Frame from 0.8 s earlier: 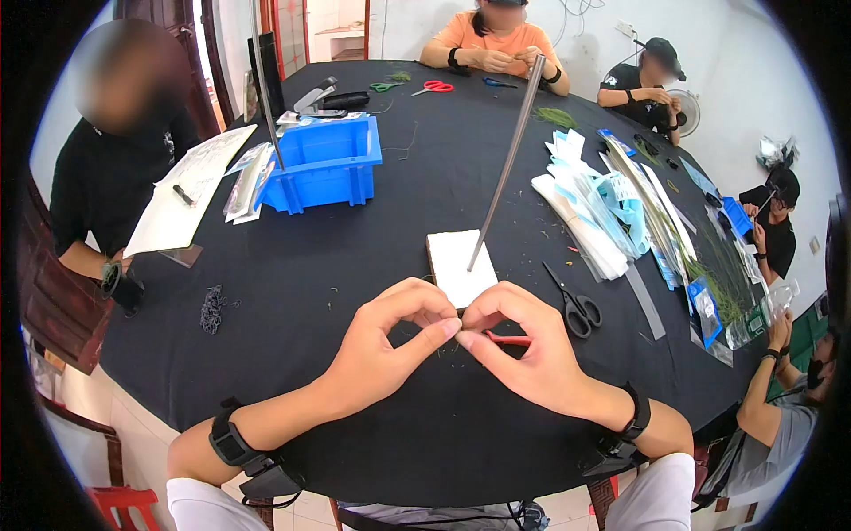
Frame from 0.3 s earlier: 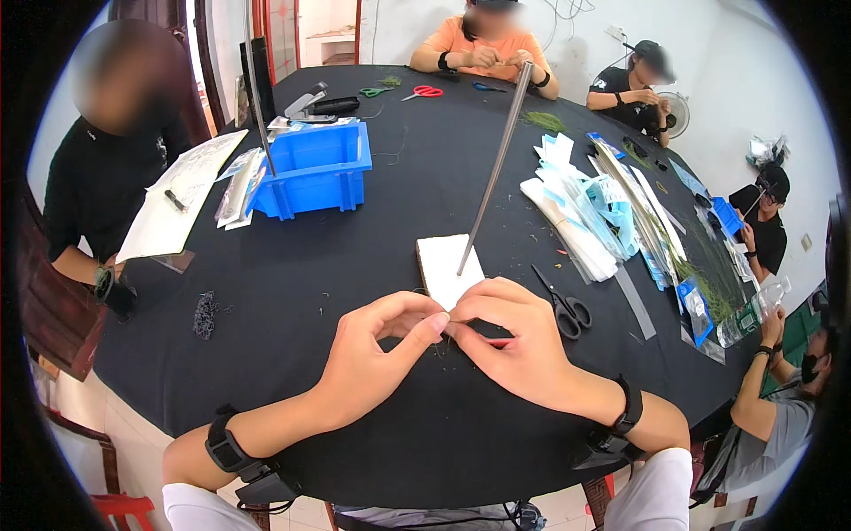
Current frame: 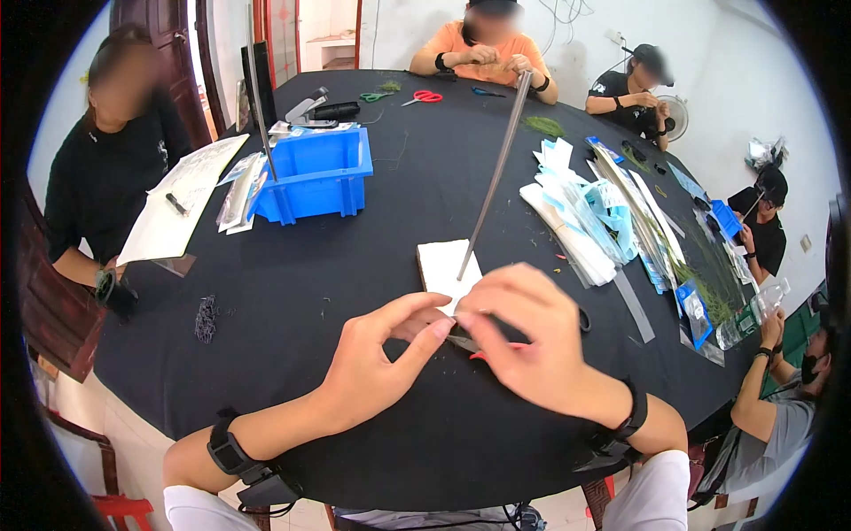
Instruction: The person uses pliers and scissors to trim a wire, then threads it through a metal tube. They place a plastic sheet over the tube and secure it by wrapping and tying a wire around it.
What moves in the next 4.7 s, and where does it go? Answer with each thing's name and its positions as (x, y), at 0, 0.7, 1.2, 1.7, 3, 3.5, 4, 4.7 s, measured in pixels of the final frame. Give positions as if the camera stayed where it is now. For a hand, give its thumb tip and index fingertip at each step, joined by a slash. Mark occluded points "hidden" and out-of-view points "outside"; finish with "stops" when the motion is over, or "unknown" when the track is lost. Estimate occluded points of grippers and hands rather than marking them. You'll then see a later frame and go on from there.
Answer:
thin green wire: (455, 319) (519, 176) (509, 163) (507, 176) (506, 178) (514, 173) (510, 178) (497, 181)
left hand: (444, 331)/(447, 307) (413, 300)/(435, 304) (415, 299)/(439, 319) (419, 304)/(443, 324) (428, 317)/(448, 329) (439, 319)/(455, 326) (489, 260)/(489, 248) (483, 244)/(485, 253)
right hand: (475, 312)/(476, 308) (549, 90)/(560, 93) (547, 81)/(560, 84) (543, 99)/(554, 99) (498, 248)/(489, 241) (517, 243)/(504, 242) (506, 279)/(502, 260) (511, 273)/(520, 250)

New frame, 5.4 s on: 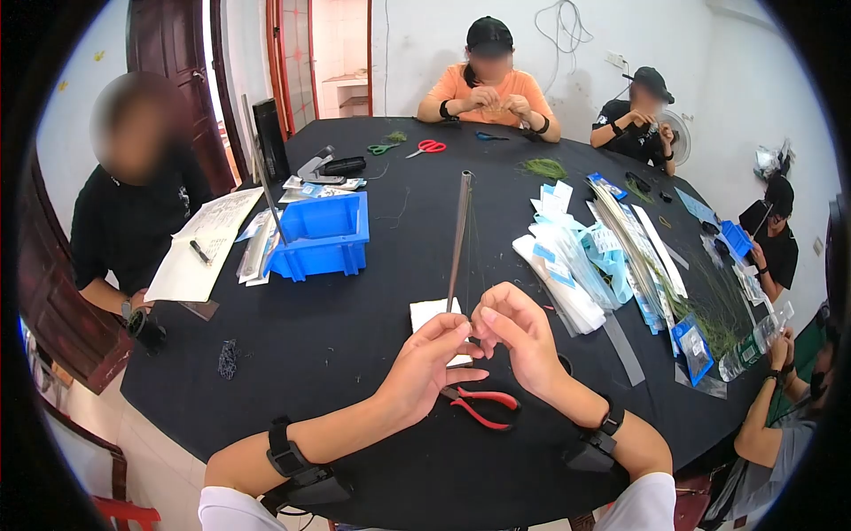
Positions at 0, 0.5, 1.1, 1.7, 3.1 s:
left hand: (463, 324)/(471, 328) (460, 327)/(476, 323) (455, 309)/(456, 304) (463, 173)/(474, 159) (467, 181)/(463, 174)
right hand: (486, 311)/(482, 313) (496, 294)/(491, 298) (489, 302)/(482, 306) (484, 296)/(474, 307) (486, 285)/(476, 295)

